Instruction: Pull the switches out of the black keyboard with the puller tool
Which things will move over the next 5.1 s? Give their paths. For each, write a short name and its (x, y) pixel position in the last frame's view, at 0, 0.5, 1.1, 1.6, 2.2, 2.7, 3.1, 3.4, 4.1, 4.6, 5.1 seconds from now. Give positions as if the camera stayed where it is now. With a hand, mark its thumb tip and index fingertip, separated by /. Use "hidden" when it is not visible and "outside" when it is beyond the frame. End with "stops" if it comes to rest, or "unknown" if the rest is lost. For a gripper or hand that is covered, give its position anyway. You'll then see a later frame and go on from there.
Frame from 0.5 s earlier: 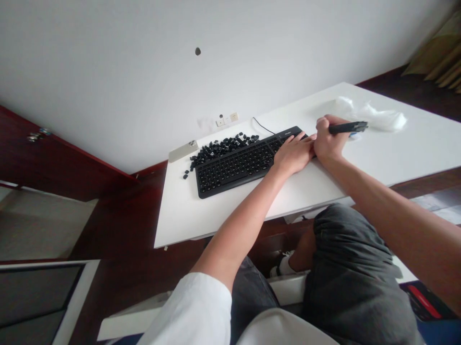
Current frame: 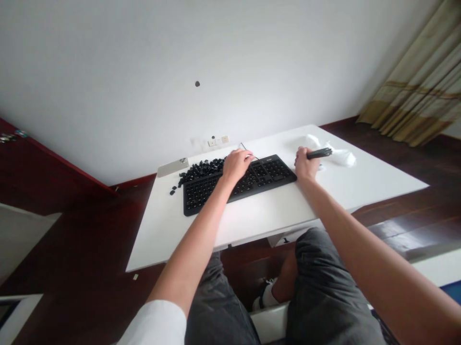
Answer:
black puller tool: (311, 159) (311, 156) (300, 159) (297, 159) (295, 155) (295, 155) (300, 156) (299, 155) (296, 158) (306, 174) (302, 158)
left hand: (254, 157)/(253, 157) (222, 158)/(216, 154) (279, 182)/(274, 179) (279, 181)/(274, 178) (280, 181)/(274, 179) (279, 179)/(274, 176) (279, 180)/(275, 178) (279, 179)/(275, 178) (278, 179)/(278, 174) (278, 179)/(277, 177) (278, 179)/(276, 176)

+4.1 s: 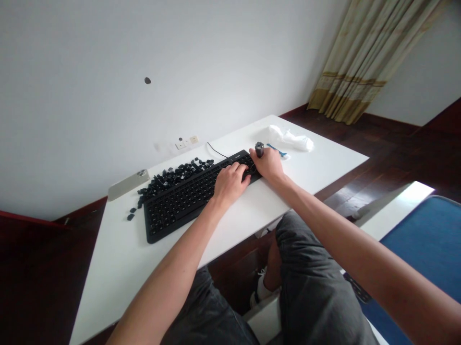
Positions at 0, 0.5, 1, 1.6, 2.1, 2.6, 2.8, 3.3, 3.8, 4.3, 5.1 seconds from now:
black puller tool: (260, 151) (272, 167) (266, 152) (271, 159) (252, 154) (245, 156) (259, 151) (251, 154) (251, 158) (261, 153) (263, 149)
left hand: (248, 176)/(247, 171) (248, 176)/(246, 175) (248, 176)/(245, 174) (248, 177)/(246, 174) (248, 176)/(245, 174) (248, 177)/(245, 174) (248, 177)/(245, 175) (248, 177)/(245, 175) (255, 173)/(253, 163) (255, 173)/(259, 162) (252, 176)/(248, 174)
right hand: (250, 150)/(255, 161) (260, 165)/(267, 176) (248, 170)/(267, 171) (259, 164)/(265, 174) (247, 168)/(258, 170) (244, 164)/(256, 170) (247, 160)/(257, 171) (242, 159)/(252, 171) (244, 162)/(254, 170) (250, 154)/(257, 167) (255, 154)/(263, 167)

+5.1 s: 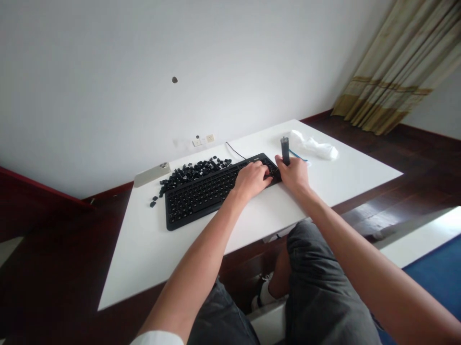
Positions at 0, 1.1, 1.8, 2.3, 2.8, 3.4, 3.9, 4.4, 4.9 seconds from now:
black puller tool: (285, 152) (282, 157) (276, 158) (273, 164) (271, 168) (299, 147) (312, 146) (282, 151) (282, 153)
left hand: (271, 178)/(267, 176) (261, 176)/(266, 173) (274, 179)/(269, 172) (271, 176)/(269, 171) (269, 178)/(271, 165) (275, 176)/(272, 165) (260, 170)/(259, 172) (188, 169)/(188, 169) (191, 168)/(190, 170)
right hand: (277, 157)/(284, 170) (273, 161)/(285, 171) (266, 165)/(271, 175) (267, 169)/(275, 176) (267, 171)/(270, 176) (285, 151)/(287, 164) (293, 149)/(288, 155) (280, 154)/(284, 150) (281, 155)/(282, 151)

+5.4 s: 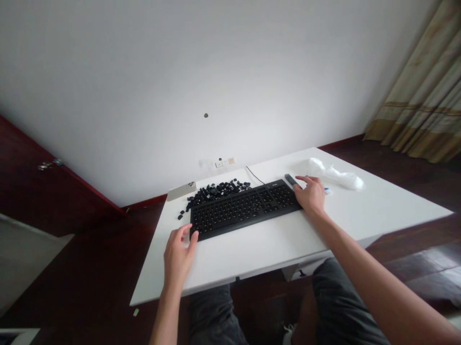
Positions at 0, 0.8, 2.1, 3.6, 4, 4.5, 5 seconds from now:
black keyboard: (245, 208) (243, 216) (230, 127) (249, 159) stops
left hand: (195, 232)/(192, 225) (197, 226)/(197, 235) (224, 158)/(226, 167) (254, 171)/(254, 165) (262, 174)/(253, 162) (260, 171)/(255, 160) (240, 170)/(240, 166)
right hand: (298, 184)/(296, 177) (294, 199)/(293, 190) (242, 150)/(244, 159) (264, 168)/(266, 160) (259, 159)/(263, 157) (257, 159)/(259, 155) (253, 162)/(256, 159)

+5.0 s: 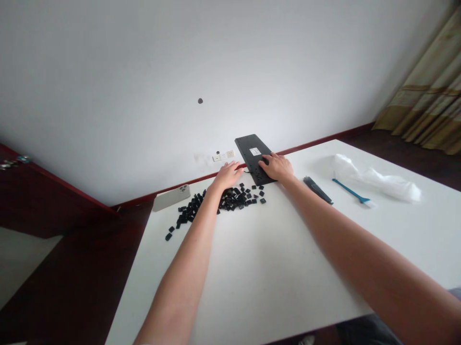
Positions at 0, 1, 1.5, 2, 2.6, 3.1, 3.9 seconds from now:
black keyboard: (257, 158) (262, 155) (264, 155) (248, 126) (247, 146) (223, 120) (243, 149)
left hand: (245, 171)/(244, 165) (265, 187)/(264, 185) (269, 168)/(260, 164) unknown
right hand: (260, 161)/(263, 157) (270, 161)/(273, 154) unknown

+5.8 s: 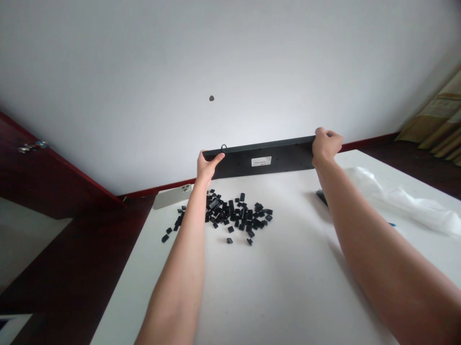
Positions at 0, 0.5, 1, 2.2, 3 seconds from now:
black keyboard: (261, 159) (261, 157) (254, 156) (334, 271) (292, 292)
pile of black keycaps: (227, 214) (227, 214) (227, 214) (200, 215) (193, 242)
left hand: (224, 152)/(213, 152) (223, 152)/(213, 151) (215, 154)/(205, 153) (251, 225)/(262, 221) outside/(255, 290)

